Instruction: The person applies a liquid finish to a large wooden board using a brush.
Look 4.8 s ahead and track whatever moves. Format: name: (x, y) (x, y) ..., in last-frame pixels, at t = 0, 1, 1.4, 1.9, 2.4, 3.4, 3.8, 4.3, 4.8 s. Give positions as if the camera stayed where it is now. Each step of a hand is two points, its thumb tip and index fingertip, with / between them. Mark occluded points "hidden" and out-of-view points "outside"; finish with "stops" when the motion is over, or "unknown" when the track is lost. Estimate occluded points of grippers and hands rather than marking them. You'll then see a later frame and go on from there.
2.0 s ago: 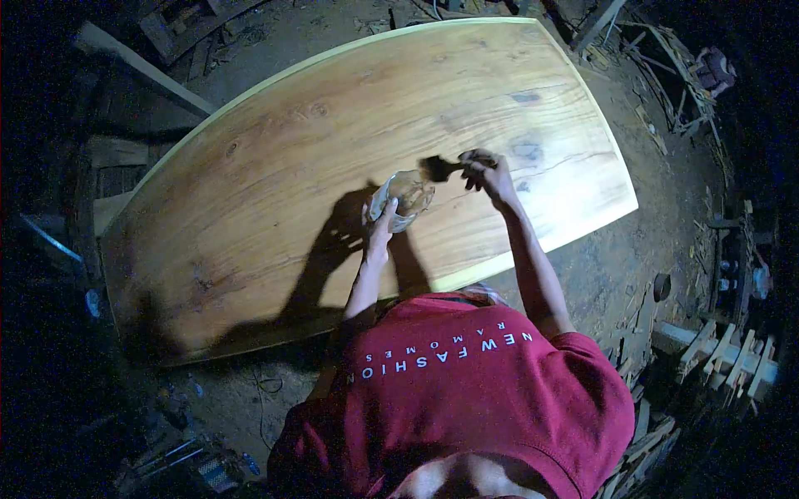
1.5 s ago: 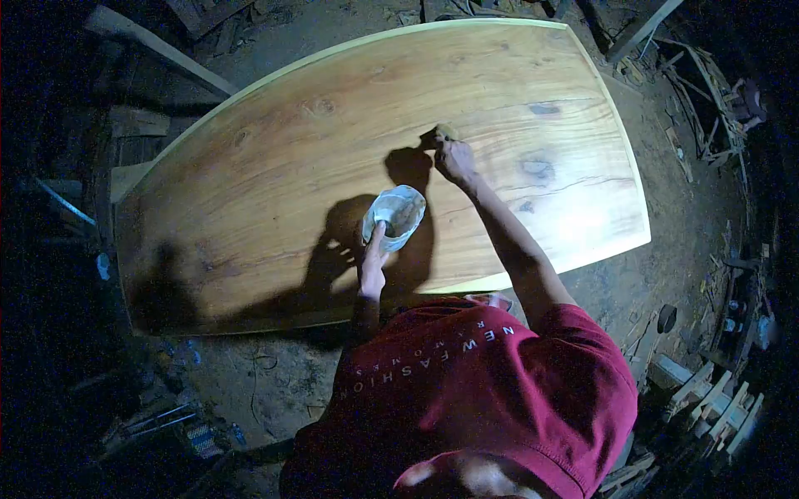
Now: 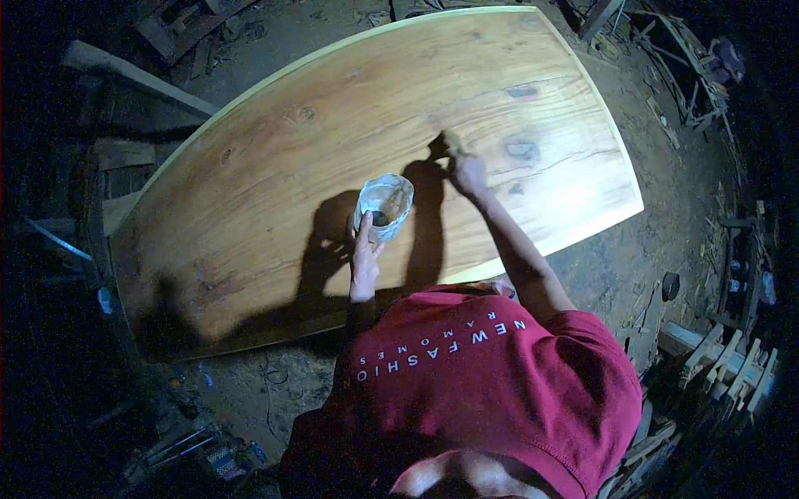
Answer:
cut plastic bottle cup of finish: (383, 207) (384, 206) (387, 206) (389, 206) (389, 207) (407, 215) (429, 231) (416, 222) (413, 215)
small paintbrush: (453, 147) (452, 190) (472, 180) (492, 193) (460, 229) (467, 230) (432, 247) (494, 237) (444, 273)
left hand: (364, 220)/(356, 213) (367, 215)/(360, 210) (369, 215)/(364, 208) (371, 214)/(367, 205) (369, 216)/(366, 205) (394, 223)/(372, 207) (416, 239)/(406, 215) (405, 227)/(387, 208) (396, 220)/(378, 205)
right hand: (452, 165)/(451, 159) (460, 190)/(456, 184) (472, 192)/(473, 190) (497, 203)/(495, 196) (467, 238)/(464, 227) (482, 250)/(480, 237) (426, 248)/(423, 234) (496, 251)/(494, 239) (453, 286)/(449, 271)

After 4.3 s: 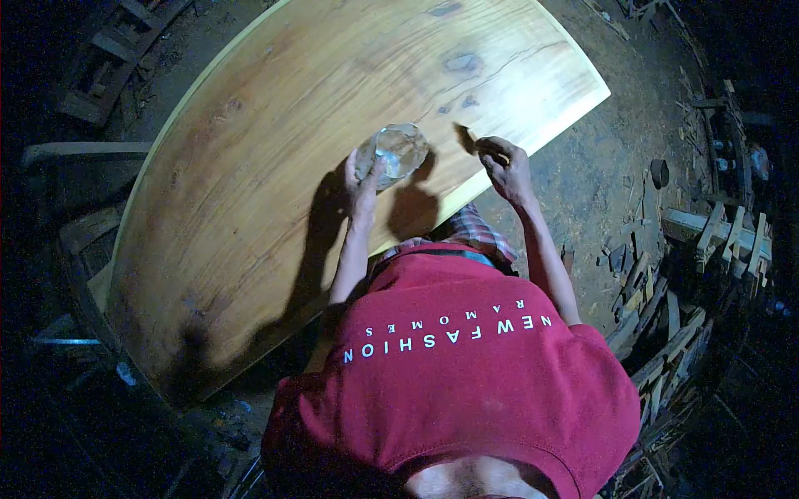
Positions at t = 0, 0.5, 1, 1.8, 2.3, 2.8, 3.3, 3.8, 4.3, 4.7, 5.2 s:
cut plastic bottle cup of finish: (392, 155) (386, 149) (392, 152) (440, 151) (453, 139) (454, 127) (446, 120) (437, 115) (429, 110) (431, 105) (422, 109)
small paintbrush: (474, 143) (437, 198) (444, 191) (457, 159) (483, 135) (499, 158) (516, 121) (513, 100) (480, 97) (453, 95) (459, 76)
left hand: (382, 162)/(359, 152) (371, 157)/(349, 152) (377, 159)/(357, 151) (431, 159)/(404, 143) (448, 143)/(418, 131) (448, 131)/(415, 125) (438, 119)/(406, 122) unknown
right hand: (481, 156)/(475, 145) (449, 208)/(441, 195) (456, 216)/(447, 203) (466, 180)/(461, 164) (499, 146)/(493, 140) (514, 174)/(505, 163) (518, 142)/(512, 132) (520, 102)/(515, 100) (486, 100)/(481, 96) (461, 118)/(462, 116) (461, 89)/(464, 88)

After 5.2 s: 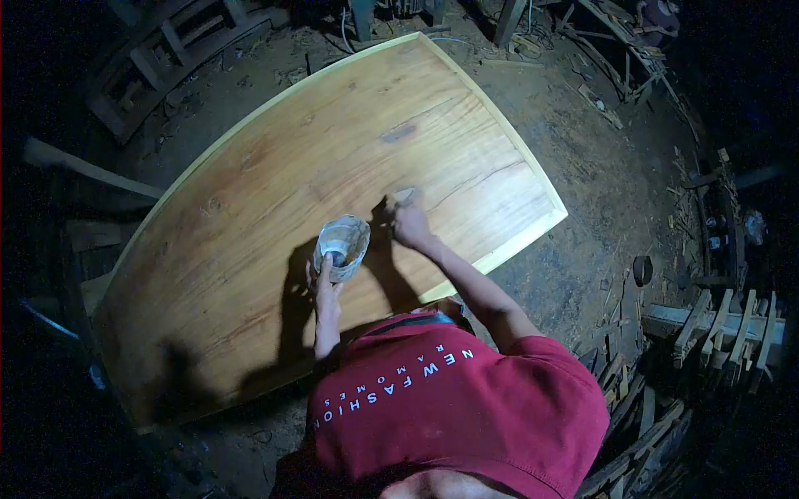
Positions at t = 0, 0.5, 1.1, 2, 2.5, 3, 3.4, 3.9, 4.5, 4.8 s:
cut plastic bottle cup of finish: (341, 247) (329, 249) (328, 249) (351, 241) (342, 247) (335, 256) (334, 260) (337, 271) (324, 261) (326, 251)
small paintbrush: (392, 206) (397, 195) (388, 205) (359, 242) (389, 176) (368, 182) (344, 185) (361, 155) (347, 161) (355, 162)
left hand: (323, 259)/(315, 256) (311, 263)/(310, 260) (312, 263)/(309, 259) (344, 250)/(323, 248) (333, 256)/(316, 259) (325, 269)/(312, 268) (326, 273)/(312, 275) (345, 303)/(326, 281) (313, 273)/(312, 271) (315, 264)/(312, 258)
right hand: (391, 222)/(395, 219) (397, 208)/(395, 200) (388, 212)/(385, 205) (358, 249)/(352, 240) (389, 180)/(389, 175) (370, 179)/(366, 180) (348, 199)/(353, 196) (364, 157)/(367, 154) (342, 157)/(342, 160) (362, 160)/(361, 159)

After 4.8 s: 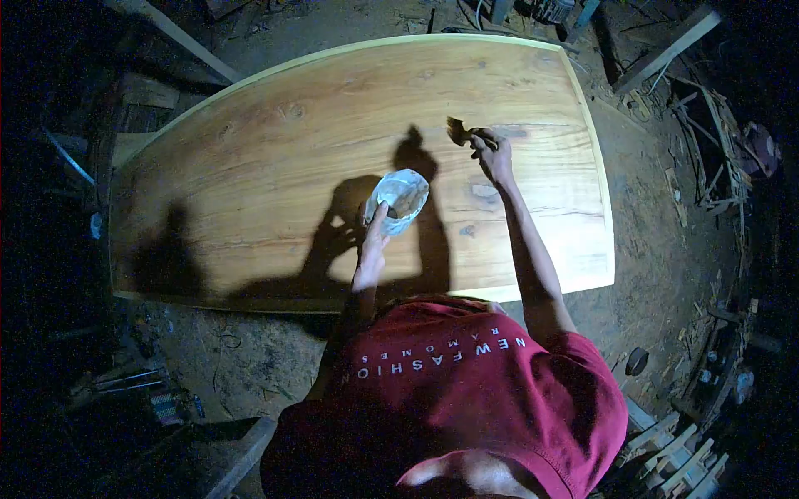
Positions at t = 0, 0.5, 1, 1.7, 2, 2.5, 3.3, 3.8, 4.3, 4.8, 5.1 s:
cut plastic bottle cup of finish: (396, 202) (431, 212) (450, 227) (461, 212) (442, 211) (435, 209) (442, 202) (445, 201) (452, 211) (475, 226) (468, 227)
small paintbrush: (464, 133) (443, 212) (463, 226) (540, 170) (510, 148) (525, 136) (514, 131) (535, 154) (502, 186) (522, 191) (530, 215)
left hand: (381, 209)/(377, 202) (420, 223)/(405, 209) (439, 232)/(424, 215) (451, 217)/(428, 208) (429, 225)/(411, 213) (421, 224)/(413, 211) (427, 212)/(420, 204) (430, 207)/(421, 200) (437, 221)/(421, 212) (467, 234)/(440, 224) (463, 233)/(432, 222)
right hand: (473, 136)/(470, 134) (440, 222)/(441, 210) (463, 233)/(464, 226) (549, 168)/(545, 167) (509, 153)/(510, 151) (525, 132)/(522, 134) (514, 138)/(518, 140) (539, 156)/(535, 155) (512, 190)/(509, 186) (519, 212)/(516, 206) (534, 225)/(534, 215)

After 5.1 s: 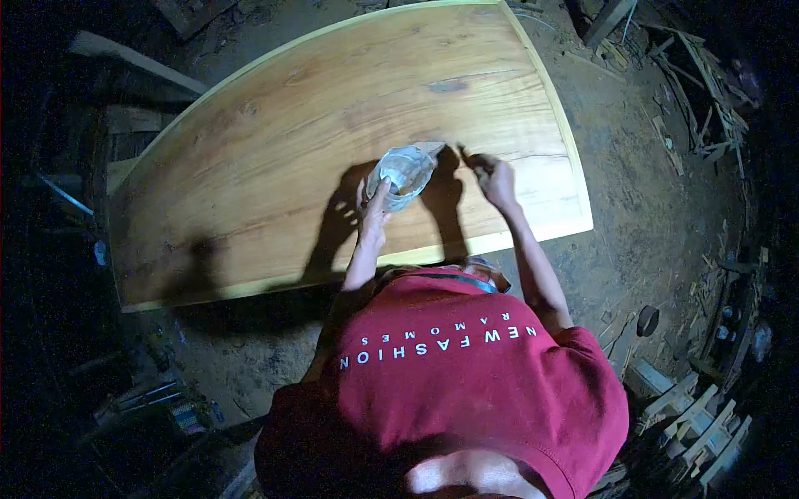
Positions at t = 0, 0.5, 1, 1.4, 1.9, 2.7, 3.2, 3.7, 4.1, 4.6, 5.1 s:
cut plastic bottle cup of finish: (398, 178) (413, 190) (409, 198) (406, 201) (405, 201) (409, 209) (421, 220) (442, 214) (458, 216) (447, 198) (451, 195)
small paintbrush: (468, 158) (424, 195) (442, 187) (478, 150) (503, 168) (495, 194) (503, 225) (459, 225) (472, 228) (515, 220) (515, 244)
left hand: (387, 183)/(366, 180) (406, 193)/(390, 179) (400, 199)/(384, 186) (392, 203)/(379, 188) (389, 206)/(379, 192) (390, 213)/(379, 199) (403, 222)/(391, 205) (432, 219)/(413, 197) (449, 219)/(433, 198) (438, 199)/(414, 180) (440, 197)/(420, 182)
right hand: (475, 168)/(473, 158) (419, 195)/(416, 188) (463, 186)/(456, 184) (472, 166)/(478, 163) (504, 171)/(504, 166) (488, 209)/(490, 205) (513, 231)/(511, 225) (465, 237)/(466, 224) (465, 231)/(462, 226) (509, 234)/(511, 231) (524, 251)/(521, 245)

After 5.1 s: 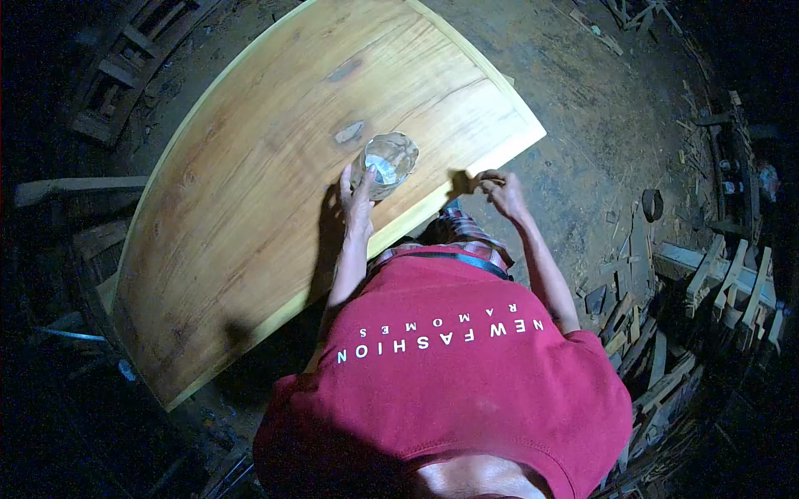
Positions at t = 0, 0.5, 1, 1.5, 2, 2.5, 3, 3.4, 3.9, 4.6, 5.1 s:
cut plastic bottle cup of finish: (383, 165) (391, 159) (438, 159) (448, 153) (431, 132) (439, 129) (427, 136) (412, 151) (413, 156) (419, 119) (421, 114)
small paintbrush: (471, 182) (452, 191) (453, 163) (467, 153) (504, 122) (505, 147) (501, 130) (518, 111) (454, 133) (448, 103) (441, 108)
left hand: (370, 171)/(350, 167) (378, 164)/(356, 160) (431, 163)/(408, 148) (440, 153)/(420, 145) (425, 132)/(396, 134) (427, 129)/(403, 133) (412, 135)/(392, 140) (394, 154)/(376, 156) (398, 160)/(378, 160) (413, 119)/(386, 125) (416, 113)/(390, 117)
right hand: (483, 185)/(479, 180) (462, 198)/(456, 191) (462, 173)/(456, 163) (471, 158)/(467, 153) (512, 129)/(509, 125) (516, 149)/(510, 148) (503, 154)/(497, 146) (525, 109)/(520, 109) (465, 145)/(457, 140) (462, 103)/(453, 100) (444, 108)/(438, 108)

